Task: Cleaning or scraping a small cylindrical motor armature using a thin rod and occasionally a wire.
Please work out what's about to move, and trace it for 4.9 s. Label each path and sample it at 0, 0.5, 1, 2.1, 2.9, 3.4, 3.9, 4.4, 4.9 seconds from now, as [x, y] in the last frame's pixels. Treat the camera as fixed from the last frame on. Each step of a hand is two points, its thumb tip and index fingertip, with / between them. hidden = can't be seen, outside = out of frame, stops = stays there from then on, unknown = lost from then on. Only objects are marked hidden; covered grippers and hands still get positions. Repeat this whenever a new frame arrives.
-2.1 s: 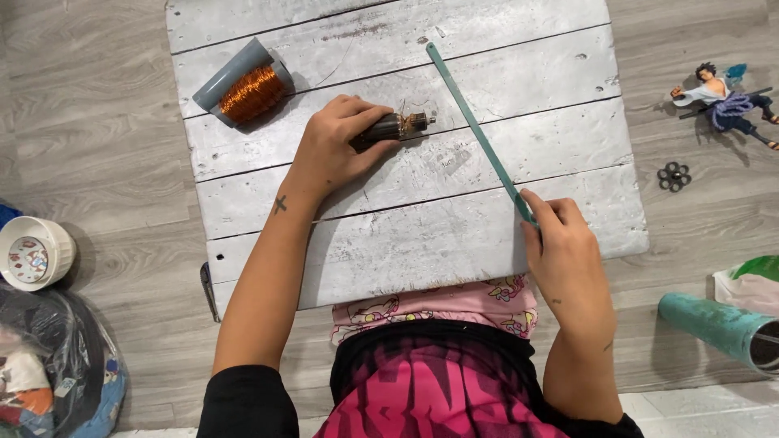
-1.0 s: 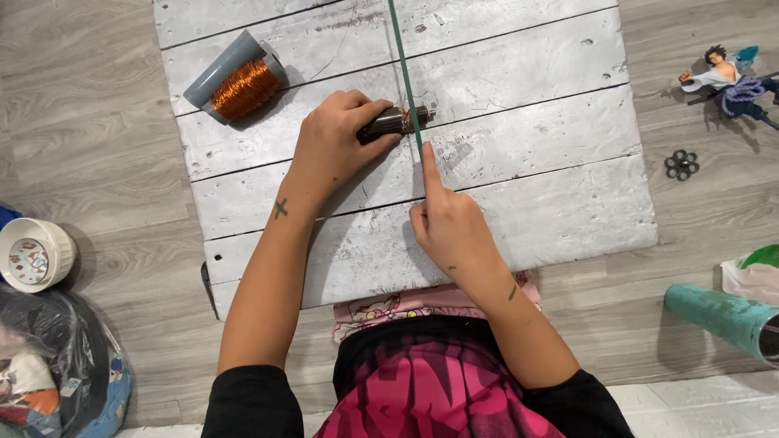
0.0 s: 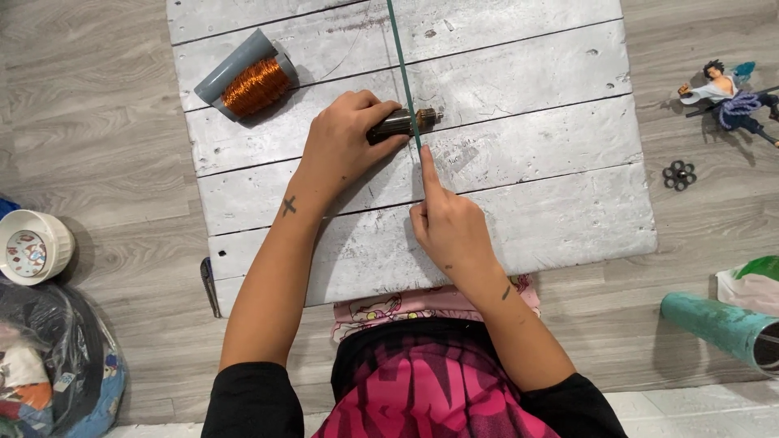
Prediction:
dark cylindrical motor armature: [389, 124] [390, 121] [389, 122] [392, 113] [388, 113] [385, 109] [384, 106] [381, 104] [385, 108]
teal hacksaw blade: [408, 90] [414, 121] [409, 92] [429, 156] [412, 113] [401, 91] [411, 127] [414, 141] [404, 90]
left hand: [402, 139]/[398, 110] [402, 136]/[396, 107] [404, 137]/[398, 108] [403, 131]/[392, 93] [403, 124]/[389, 96] stops
right hand: [430, 203]/[424, 143] [436, 230]/[427, 174] [435, 198]/[424, 141] [460, 257]/[446, 204] [450, 216]/[433, 160] [439, 205]/[424, 146] [450, 233]/[428, 179] [455, 250]/[432, 194] [444, 196]/[431, 142]

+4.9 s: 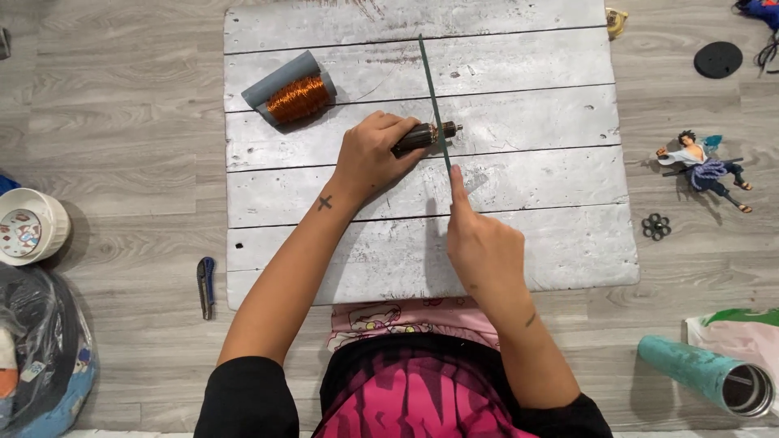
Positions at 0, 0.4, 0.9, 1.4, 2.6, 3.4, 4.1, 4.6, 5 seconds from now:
teal hacksaw blade: [438, 122] [424, 92] [425, 90] [439, 156] [436, 136] [441, 157] [441, 164] [433, 120] [440, 150]
right hand: [461, 213]/[456, 165] [441, 177]/[443, 129] [443, 186]/[438, 135] [463, 251]/[451, 198] [459, 225]/[449, 174] [461, 247]/[454, 198] [466, 255]/[453, 204] [457, 211]/[447, 159] [465, 238]/[452, 187]

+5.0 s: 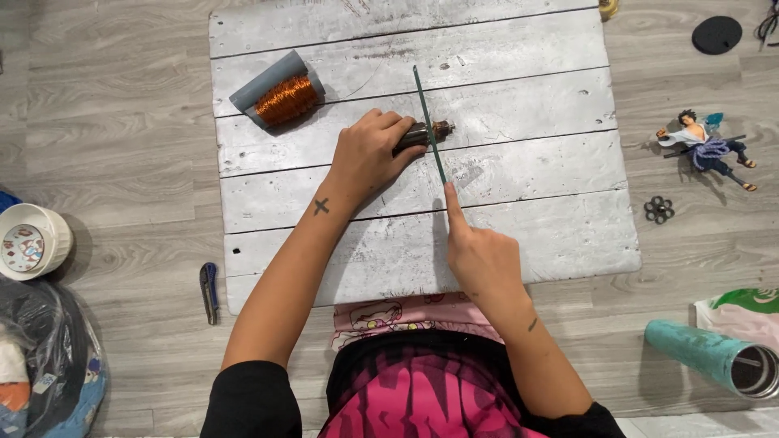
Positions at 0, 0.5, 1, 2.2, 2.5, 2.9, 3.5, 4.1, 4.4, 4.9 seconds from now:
dark cylindrical motor armature: [411, 136] [413, 136] [413, 138] [412, 135] [413, 135] [413, 137] [415, 140] [415, 138] [413, 138] [418, 157]
teal hacksaw blade: [433, 141] [436, 159] [432, 140] [431, 135] [432, 132] [434, 149] [439, 154] [433, 138] [433, 144] [660, 66]
left hand: [424, 148]/[412, 122] [425, 148]/[413, 123] [424, 148]/[412, 122] [426, 148]/[412, 122] [426, 149]/[412, 123] [428, 149]/[411, 122] [427, 151]/[415, 126] [428, 150]/[414, 126] [424, 151]/[412, 124] [427, 167]/[420, 144]
right hand: [463, 230]/[447, 179] [461, 247]/[451, 198] [455, 229]/[443, 181] [454, 225]/[446, 178] [457, 218]/[446, 171] [456, 234]/[446, 187] [462, 230]/[456, 185] [457, 215]/[449, 170] [459, 228]/[451, 181] [638, 154]/[619, 155]

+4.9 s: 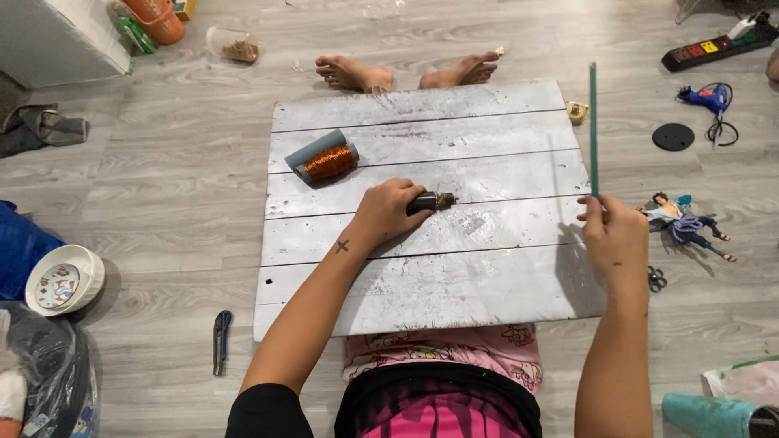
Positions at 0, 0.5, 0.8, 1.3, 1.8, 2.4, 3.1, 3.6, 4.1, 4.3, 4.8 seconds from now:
dark cylindrical motor armature: [421, 202] [422, 197] [422, 197] [418, 200] [428, 212] [410, 188] [409, 188] [419, 193] [413, 187] stops
teal hacksaw blade: [594, 142] [584, 171] [578, 173] [573, 167] [409, 140] [383, 184] [390, 179] [388, 185] [396, 185] stops
left hand: [427, 210]/[423, 193] [429, 204]/[423, 182] [425, 206]/[420, 183] [420, 211]/[417, 184] [425, 222]/[417, 205] [433, 191]/[415, 186] [417, 193]/[422, 185] [430, 197]/[426, 192] [424, 192]/[426, 193] [422, 187]/[424, 189] [423, 185]/[424, 190]
right hand: [589, 203]/[576, 206] [597, 219]/[580, 222] [591, 232]/[575, 232] [582, 228]/[565, 230] [476, 149]/[460, 145] [450, 179]/[438, 174] [456, 178]/[453, 179] [451, 182]/[448, 183] [458, 180]/[457, 182] stops

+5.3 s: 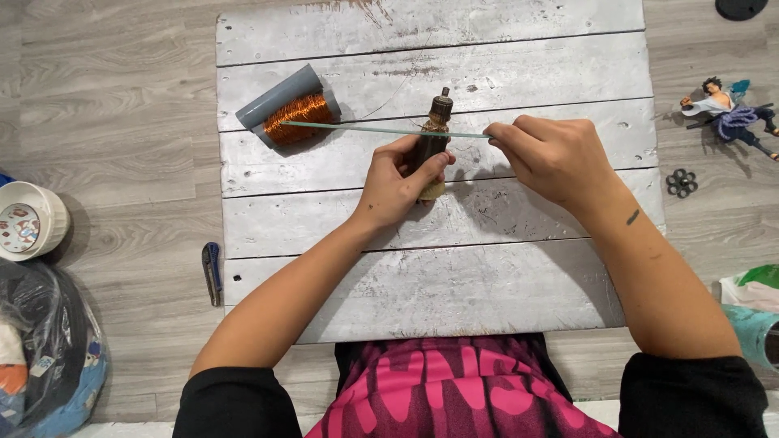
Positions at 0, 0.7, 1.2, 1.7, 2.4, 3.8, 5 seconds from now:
dark cylindrical motor armature: [432, 145] [430, 144] [425, 141] [419, 139] [415, 139] [428, 156] [401, 133]
teal hacksaw blade: [404, 131] [402, 132] [408, 128] [421, 127] [438, 125] [377, 146] [485, 103]
left hand: [447, 153]/[445, 155] [443, 152]/[444, 155] [440, 147]/[444, 147] [435, 150]/[440, 139] [430, 151]/[437, 137] [446, 165]/[448, 168] [418, 148]/[425, 140]
right hand: [497, 127]/[487, 127] [497, 128]/[487, 130] [502, 124]/[494, 128] [522, 120]/[516, 124] [545, 115]/[538, 120] [487, 132]/[473, 141] [589, 71]/[578, 81]

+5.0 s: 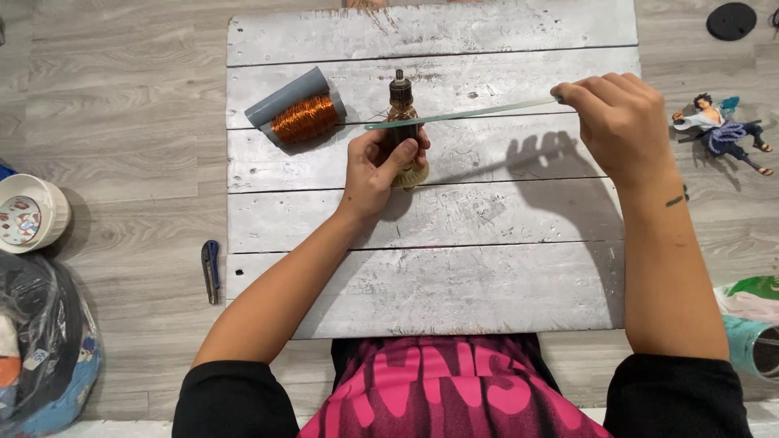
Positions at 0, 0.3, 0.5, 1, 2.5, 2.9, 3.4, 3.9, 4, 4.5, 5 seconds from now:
dark cylindrical motor armature: [403, 133] [400, 127] [407, 132] [400, 125] [412, 126] [415, 130] [423, 143] [425, 137] [423, 137] [413, 128] [425, 138]
teal hacksaw blade: [477, 112] [459, 116] [473, 111] [466, 107] [414, 192] [369, 209] [377, 119] [391, 110] [390, 114] [398, 99] [409, 113]
left hand: [418, 146]/[424, 140] [419, 138]/[422, 135] [425, 148]/[426, 140] [419, 135]/[408, 123] [422, 133]/[407, 119] [429, 130]/[417, 115] [424, 143]/[436, 134] [425, 140]/[438, 141] [421, 139]/[434, 140] [412, 129]/[425, 128] [419, 132]/[432, 135]
right hand: [567, 85]/[558, 93] [554, 97]/[545, 101] [563, 90]/[553, 93] [558, 91]/[551, 90] [518, 152]/[508, 149] [484, 169]/[481, 173] [478, 153]/[462, 148] [484, 144]/[489, 152] [485, 145]/[491, 153] [485, 140]/[493, 155] [485, 137]/[496, 153]

